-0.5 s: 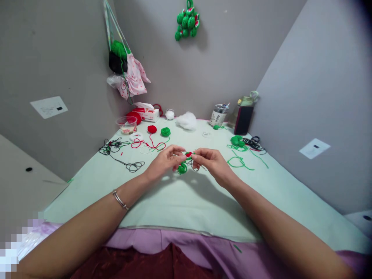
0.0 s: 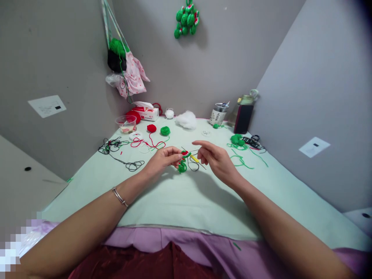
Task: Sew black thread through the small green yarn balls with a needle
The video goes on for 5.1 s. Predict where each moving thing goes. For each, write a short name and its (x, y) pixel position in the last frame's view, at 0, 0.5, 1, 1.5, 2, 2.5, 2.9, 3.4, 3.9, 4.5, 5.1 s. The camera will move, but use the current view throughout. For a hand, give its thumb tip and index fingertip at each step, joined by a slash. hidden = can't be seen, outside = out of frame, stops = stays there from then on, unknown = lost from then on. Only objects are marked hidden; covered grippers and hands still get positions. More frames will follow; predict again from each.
needle with black thread: (195, 164) (194, 164) (194, 165) (195, 164) (195, 165) (191, 170) (231, 135) (196, 167) (194, 171) stops
left hand: (185, 156)/(183, 157) (186, 156)/(183, 159) (186, 156)/(183, 159) (186, 157)/(186, 158) (187, 158)/(186, 158) (188, 163)/(185, 163) (181, 158)/(177, 156) (183, 154)/(179, 153) (184, 155)/(180, 155) (184, 159)/(180, 157) (185, 159)/(184, 155)
right hand: (201, 150)/(192, 145) (198, 151)/(197, 155) (199, 153)/(197, 156) (196, 153)/(196, 156) (193, 155)/(193, 157) (190, 160)/(189, 164) (294, 112)/(298, 115) (200, 154)/(197, 155) (192, 160)/(189, 164) stops

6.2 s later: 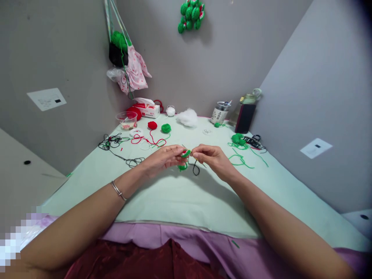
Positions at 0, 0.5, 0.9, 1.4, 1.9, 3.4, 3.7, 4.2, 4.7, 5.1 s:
green and red crocheted watermelon charm: (184, 159) (184, 161) (185, 162) (184, 164) (182, 162) (184, 162) (185, 162) (186, 161) (187, 162) (183, 168)
needle with black thread: (196, 166) (194, 167) (193, 169) (191, 168) (222, 140) (195, 163) (196, 162) (195, 162) (196, 163) (191, 168)
left hand: (185, 150)/(189, 154) (188, 158)/(186, 156) (189, 160)/(186, 158) (188, 159)/(185, 159) (183, 155)/(178, 155) (187, 157)/(186, 157) (187, 156)/(188, 155) (185, 157)/(189, 155) (188, 159)/(189, 156) (189, 159)/(185, 158)
right hand: (193, 154)/(191, 157) (191, 155)/(189, 159) (190, 156)/(189, 162) (190, 159)/(187, 160) (268, 117)/(268, 123) (199, 155)/(193, 160) (198, 156)/(193, 158) (195, 157)/(192, 158) (192, 157)/(194, 158) (190, 160)/(186, 162)

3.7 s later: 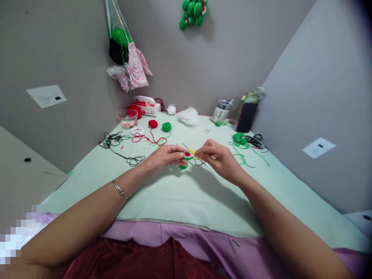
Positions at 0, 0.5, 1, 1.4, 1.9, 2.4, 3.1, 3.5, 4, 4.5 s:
needle with black thread: (197, 161) (196, 161) (197, 162) (192, 167) (241, 146) (197, 177) stops
orange thread snips: (227, 164) (227, 164) (227, 164) (227, 164) (227, 164) (227, 164) (197, 150) (194, 151) stops
left hand: (188, 155)/(189, 154) (186, 156)/(190, 154) (189, 158)/(190, 154) (190, 158)/(186, 156) (178, 148)/(174, 146) (178, 146)/(174, 143) (182, 148)/(179, 147) (183, 148)/(180, 147) stops
right hand: (199, 155)/(193, 157) (196, 156)/(193, 157) (193, 156)/(194, 157) (190, 159)/(187, 161) (300, 123)/(297, 129) (211, 156)/(208, 159) (200, 154)/(193, 146) (194, 155)/(190, 148) stops

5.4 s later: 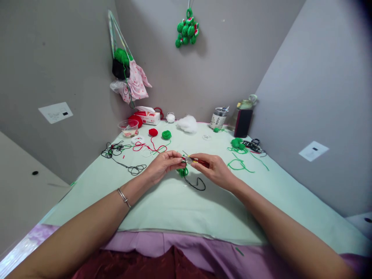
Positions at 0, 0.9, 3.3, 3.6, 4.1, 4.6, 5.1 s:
needle with black thread: (198, 184) (198, 184) (197, 182) (204, 163) (215, 148) (211, 146) (202, 162)
orange thread snips: (198, 161) (204, 148) (216, 154) stops
right hand: (192, 163)/(188, 160) (202, 150)/(199, 150) (197, 171)/(196, 172) (214, 143)/(213, 142) (248, 125)/(247, 126) (254, 127)/(254, 130) (218, 140)/(216, 141)

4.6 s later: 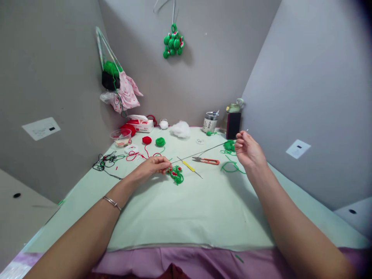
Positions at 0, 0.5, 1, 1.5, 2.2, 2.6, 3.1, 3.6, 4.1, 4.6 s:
needle with black thread: (203, 151) (195, 168) (189, 171) (182, 185) (190, 174) (188, 175) (193, 167) (184, 182) (187, 177) (187, 171)
left hand: (172, 164)/(171, 167) (179, 168)/(178, 172) (176, 161)/(175, 168) (178, 159)/(178, 165) (184, 171)/(181, 173) (180, 164)/(173, 166) (182, 168)/(181, 172) (182, 167)/(184, 169) (182, 169)/(175, 170) (176, 163)/(175, 162)
right hand: (242, 130)/(242, 133) (209, 145)/(207, 146) (187, 165)/(185, 170) (179, 180)/(176, 184) (187, 163)/(187, 170) (184, 165)/(185, 172) (193, 155)/(193, 161) (183, 174)/(180, 177) (184, 167)/(184, 173) (188, 161)/(188, 167)

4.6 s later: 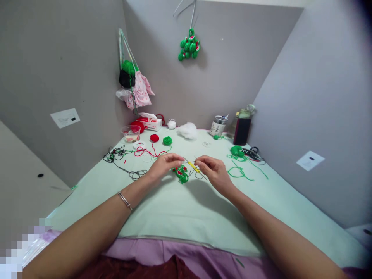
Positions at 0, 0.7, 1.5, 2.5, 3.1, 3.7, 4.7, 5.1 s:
needle with black thread: (195, 170) (192, 178) (196, 173) (193, 177) (194, 178) (198, 183) hidden hidden
left hand: (184, 162)/(183, 161) (191, 170)/(193, 172) (184, 160)/(180, 158) (190, 174)/(187, 174) (187, 163)/(179, 162) (186, 184)/(187, 183) (174, 147)/(173, 148) (191, 170)/(191, 172)
right hand: (197, 161)/(196, 168) (191, 171)/(187, 174) (195, 163)/(194, 169) (192, 169)/(192, 175) (192, 169)/(191, 174) (210, 151)/(207, 155) (234, 137)/(231, 140) (231, 142)/(232, 143)

